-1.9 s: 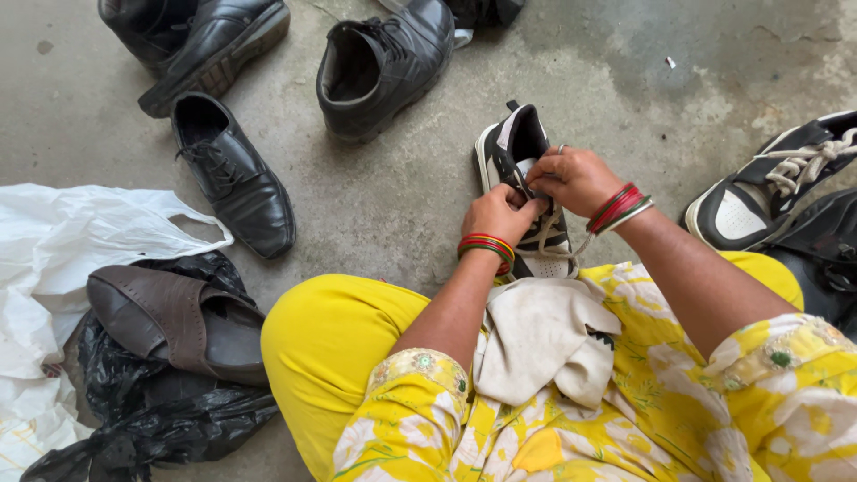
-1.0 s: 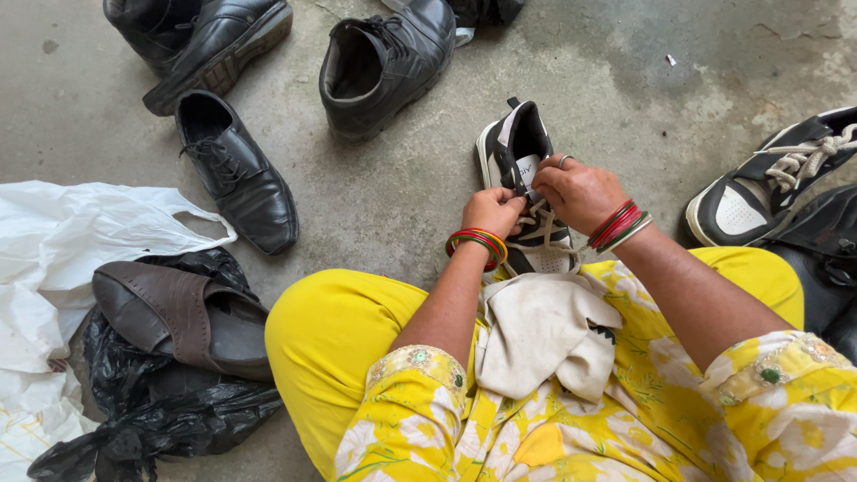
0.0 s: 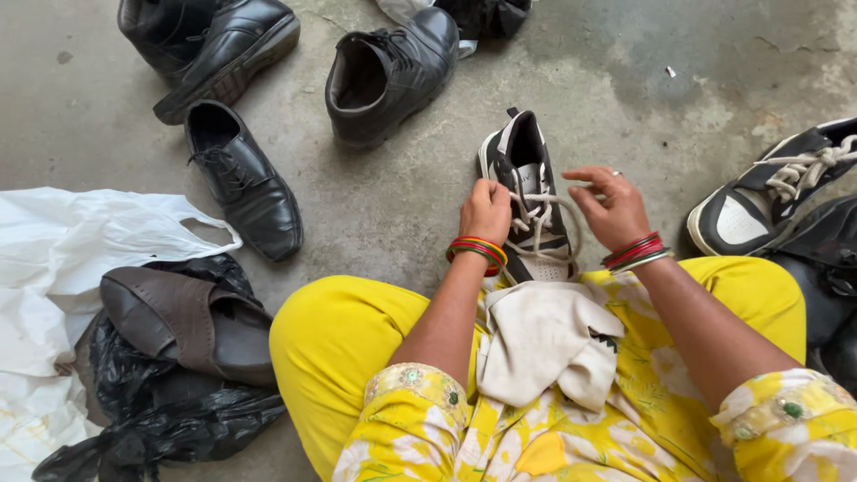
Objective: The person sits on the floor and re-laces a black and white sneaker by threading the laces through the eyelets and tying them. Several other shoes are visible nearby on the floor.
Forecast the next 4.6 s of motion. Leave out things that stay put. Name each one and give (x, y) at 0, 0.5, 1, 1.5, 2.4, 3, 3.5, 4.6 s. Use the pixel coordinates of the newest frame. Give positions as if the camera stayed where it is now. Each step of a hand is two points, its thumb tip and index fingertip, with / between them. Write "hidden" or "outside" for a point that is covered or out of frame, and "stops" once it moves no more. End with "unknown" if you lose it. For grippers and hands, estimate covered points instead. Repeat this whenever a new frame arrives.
black and white sneaker: (529, 197) (528, 198) (528, 198) (532, 190) (509, 201) (504, 200) (503, 202) (511, 217)
off-white shoelace: (544, 217) (522, 197) (504, 195) (586, 196) (534, 238) (536, 242) (539, 237) (528, 210)
left hand: (503, 185)/(499, 190) (440, 161)/(449, 161) (456, 162)/(470, 163) (537, 222)/(539, 209) (466, 192)/(481, 179) (486, 197)/(491, 188) (494, 194)/(501, 170) (530, 192)/(527, 175)
right hand: (571, 191)/(567, 176) (600, 174)/(587, 178) (531, 209)/(514, 190) (663, 98)/(656, 109) (575, 200)/(568, 190) (592, 185)/(582, 177) (579, 167)/(564, 169) (556, 189)/(550, 182)

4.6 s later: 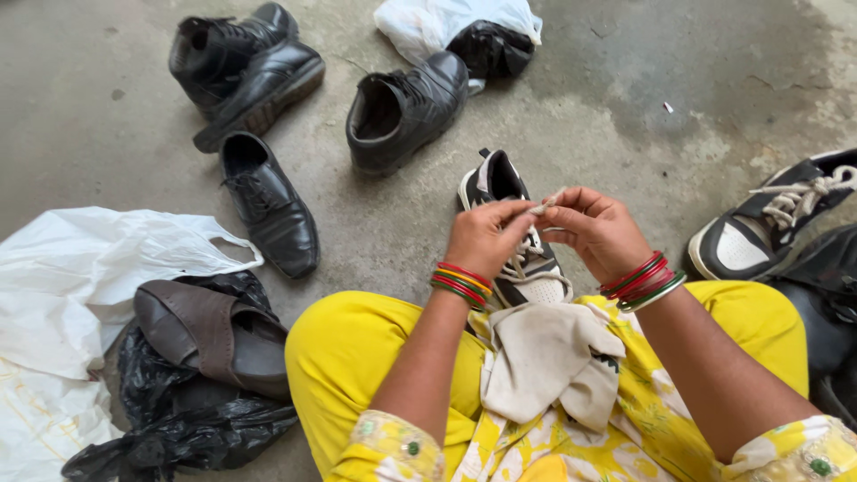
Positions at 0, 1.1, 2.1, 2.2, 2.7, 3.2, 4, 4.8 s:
off-white shoelace: (533, 230) (517, 228) (525, 234) (525, 235) (527, 237) (529, 238) (532, 238) (583, 215)
left hand: (534, 214)/(531, 199) (509, 210)/(509, 205) (516, 214)/(516, 210) (516, 219)/(517, 213) (524, 221)/(521, 215) (524, 220)/(523, 214) (529, 220)/(526, 214) (493, 226)/(507, 200)
right hand: (558, 212)/(553, 205) (524, 221)/(538, 200) (538, 222)/(544, 206) (537, 221)/(543, 206) (541, 212)/(539, 211) (547, 211)/(552, 210) (544, 216)/(542, 212) (712, 146)/(715, 160)

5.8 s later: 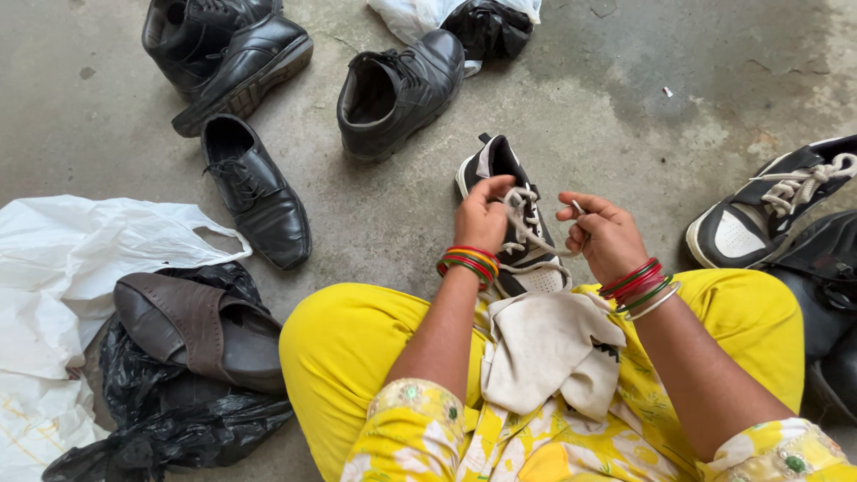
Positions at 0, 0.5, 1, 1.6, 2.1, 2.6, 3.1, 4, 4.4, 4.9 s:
off-white shoelace: (533, 230) (531, 236) (525, 227) (529, 209) (520, 216) (558, 228) (541, 225) (544, 241) (539, 236) (535, 231)
left hand: (496, 203)/(508, 179) (495, 220)/(511, 187) (489, 216)/(506, 202) (485, 213)/(503, 190) (500, 247)/(493, 239) (538, 245)/(536, 225) (466, 177)/(470, 205) (543, 249)/(538, 234) (531, 244)/(534, 236) (533, 248)/(531, 235)
right hand: (581, 218)/(564, 195) (561, 236)/(554, 225) (546, 220)/(551, 211) (566, 196)/(563, 180) (549, 280)/(556, 264) (598, 249)/(594, 257) (616, 244)/(594, 249) (567, 250)/(560, 248) (554, 240)/(550, 232) (550, 232)/(550, 224)

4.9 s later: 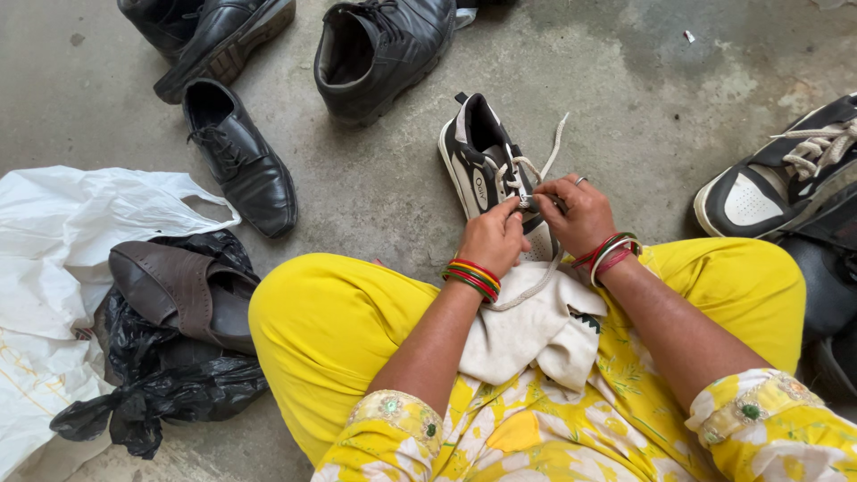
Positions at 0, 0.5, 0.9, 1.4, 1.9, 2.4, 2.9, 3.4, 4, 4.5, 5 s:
off-white shoelace: (522, 198) (524, 191) (522, 185) (527, 182) (531, 179) (530, 168) (526, 176) (521, 194) (532, 196) (525, 196) (477, 188)
left hand: (519, 216)/(520, 202) (524, 218)/(527, 205) (517, 216)/(521, 198) (514, 205)/(519, 196) (521, 199)/(529, 190) (528, 190)/(532, 179) (524, 192)/(520, 197) (507, 203)/(503, 201) (519, 209)/(515, 203) (503, 186)/(501, 184) (338, 148)/(336, 149)
right hand: (539, 199)/(539, 190) (535, 201)/(535, 193) (536, 199)/(534, 190) (541, 197)/(536, 187) (545, 194)/(542, 188) (539, 186)/(546, 179) (538, 194)/(539, 188) (539, 206)/(540, 220) (534, 235)/(537, 184) (541, 210)/(549, 198) (552, 213)/(555, 204)

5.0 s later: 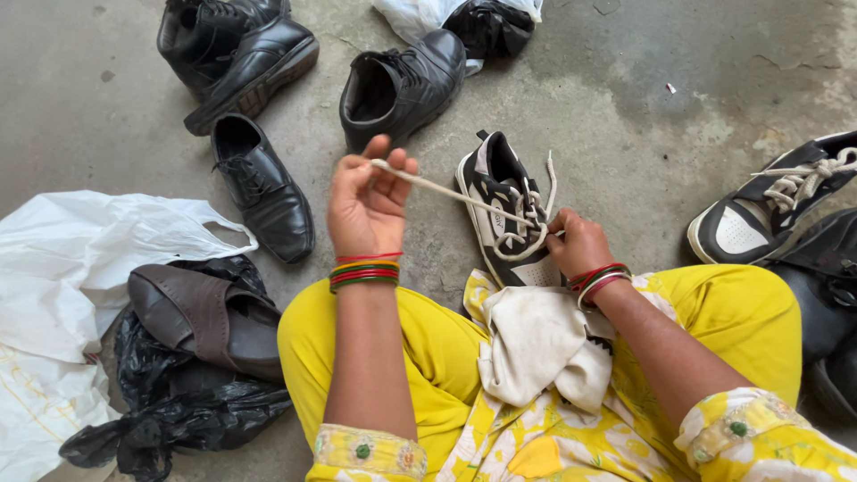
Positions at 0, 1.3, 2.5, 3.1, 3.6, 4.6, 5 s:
black and white sneaker: (510, 212) (517, 214) (514, 211) (546, 202) (521, 204) stops
off-white shoelace: (489, 209) (537, 198) (569, 211) (573, 218) (580, 210) (534, 219) (532, 234)
left hand: (364, 171)/(363, 171) (537, 285)/(523, 205) (532, 231)/(520, 230) (556, 250)/(544, 198) (549, 242)/(550, 208) (489, 182)/(503, 188) (521, 208)/(525, 190)
right hand: (550, 237)/(552, 230) (553, 199)/(546, 202) (645, 171)/(634, 169) (636, 198)/(620, 195) (673, 172)/(661, 164) (546, 263)/(537, 249) (538, 250)/(527, 253)

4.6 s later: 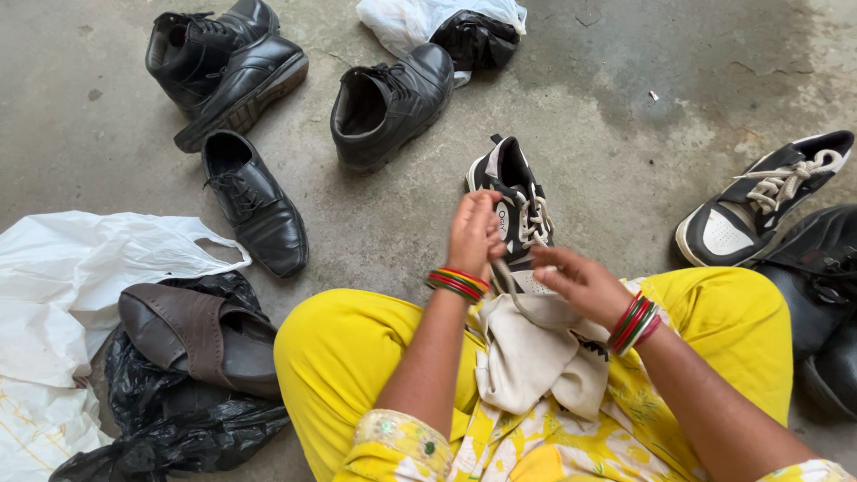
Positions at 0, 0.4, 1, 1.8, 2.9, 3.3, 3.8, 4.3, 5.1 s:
off-white shoelace: (528, 230) (526, 245) (525, 226) (519, 228) (540, 252) (540, 249) (528, 239) stops
left hand: (482, 195)/(496, 200) (515, 220)/(517, 202) (492, 213)/(497, 218) (508, 237)/(502, 234) (528, 225)/(507, 217) (531, 225)/(509, 212) (519, 231)/(514, 229) stops
right hand: (541, 273)/(531, 259) (532, 261)/(521, 263) (532, 242)/(526, 245) (530, 251)/(528, 226) (579, 234)/(567, 228) (567, 231)/(561, 221) (534, 230)/(535, 223) (528, 238)/(529, 231) (525, 236)/(528, 228)

